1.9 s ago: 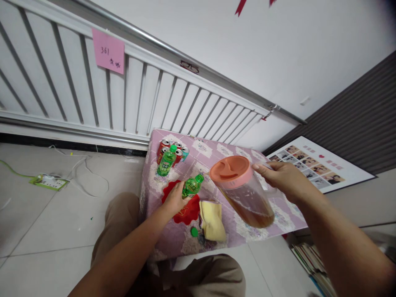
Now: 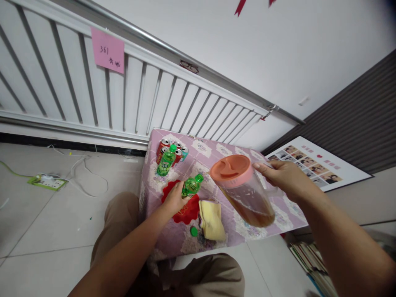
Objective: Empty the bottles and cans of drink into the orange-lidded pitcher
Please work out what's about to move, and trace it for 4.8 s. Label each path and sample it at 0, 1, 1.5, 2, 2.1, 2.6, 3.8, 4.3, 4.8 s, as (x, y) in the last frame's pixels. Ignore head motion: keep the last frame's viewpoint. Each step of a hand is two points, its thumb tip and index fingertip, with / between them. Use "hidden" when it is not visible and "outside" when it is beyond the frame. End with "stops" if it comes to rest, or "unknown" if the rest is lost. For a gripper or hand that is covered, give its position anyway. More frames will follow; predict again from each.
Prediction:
orange-lidded clear pitcher: (243, 191) (242, 191) (242, 191) (241, 191) (241, 191) (242, 191) (232, 193) (231, 180) (228, 180)
right hand: (250, 163)/(263, 175) (248, 164)/(263, 175) (248, 163)/(261, 175) (247, 163)/(260, 175) (247, 163)/(260, 175) (245, 164)/(263, 176) (248, 175)/(258, 189) (250, 179)/(246, 190) (242, 188)/(237, 190)

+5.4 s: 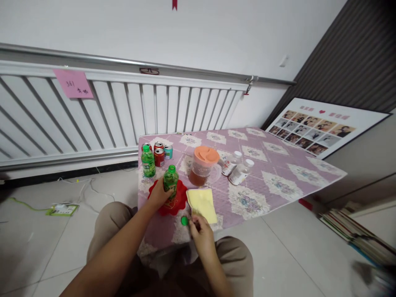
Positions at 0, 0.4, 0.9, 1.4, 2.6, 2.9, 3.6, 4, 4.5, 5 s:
green bottle cap: (184, 220) (183, 221) (188, 213) (174, 165) (175, 167) (174, 167) (175, 167) (174, 167) (176, 170) (173, 168)
right hand: (190, 221)/(190, 216) (184, 224)/(181, 214) (186, 212)/(186, 211) (175, 167)/(170, 162) (169, 168)/(176, 168) (171, 165)/(173, 157) (169, 166)/(174, 161) (171, 167)/(173, 165) (179, 164)/(175, 164) (171, 167)/(171, 164)

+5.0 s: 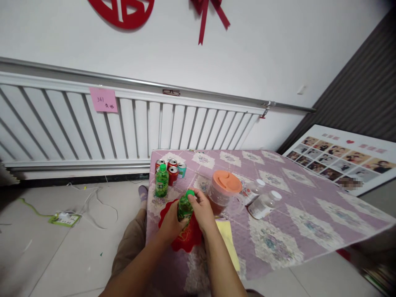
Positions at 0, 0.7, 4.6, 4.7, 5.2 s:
yellow cloth: (227, 242) (227, 242) (220, 276) (218, 275) (204, 249)
right hand: (189, 194)/(187, 189) (222, 216)/(220, 211) (236, 260)/(229, 254) (226, 260)/(221, 250) (188, 279)/(189, 248)

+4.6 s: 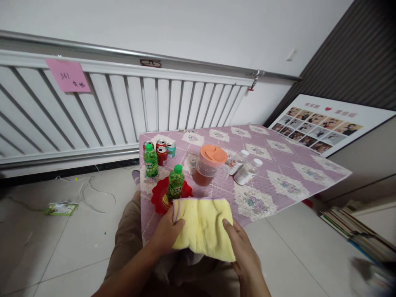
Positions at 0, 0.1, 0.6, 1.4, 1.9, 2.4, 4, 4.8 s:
green plastic tea bottle: (175, 184) (175, 184) (175, 184) (175, 184) (175, 184) (175, 184) (168, 177) (170, 181)
yellow cloth: (203, 228) (200, 226) (188, 208) (186, 212) (194, 219) (213, 205) (183, 175) (197, 164)
right hand: (221, 216)/(216, 213) (212, 217)/(208, 211) (180, 236)/(180, 213) (207, 227)/(188, 211) (206, 225)/(195, 211) (215, 207)/(219, 198) (177, 179)/(187, 160) (191, 162)/(199, 155)

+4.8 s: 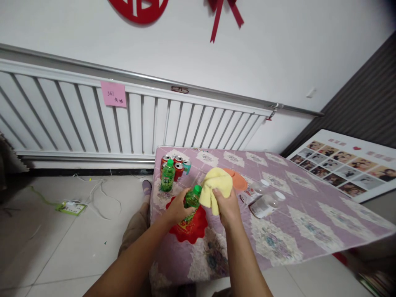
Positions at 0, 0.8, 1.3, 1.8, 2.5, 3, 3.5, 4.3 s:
green plastic tea bottle: (191, 203) (192, 199) (190, 206) (192, 205) (194, 204) (200, 194) (202, 192) (215, 207)
green bottle cap: (197, 189) (197, 189) (195, 189) (196, 190) (197, 191) (195, 174) (194, 173) (204, 182)
yellow cloth: (215, 188) (206, 198) (205, 199) (200, 197) (212, 207) (206, 211) (202, 209) (211, 217)
right hand: (212, 186)/(219, 179) (200, 200)/(212, 192) (200, 200)/(211, 192) (190, 202)/(207, 190) (206, 207)/(215, 199) (203, 217)/(208, 200) (197, 221)/(208, 202) (205, 224)/(214, 200)

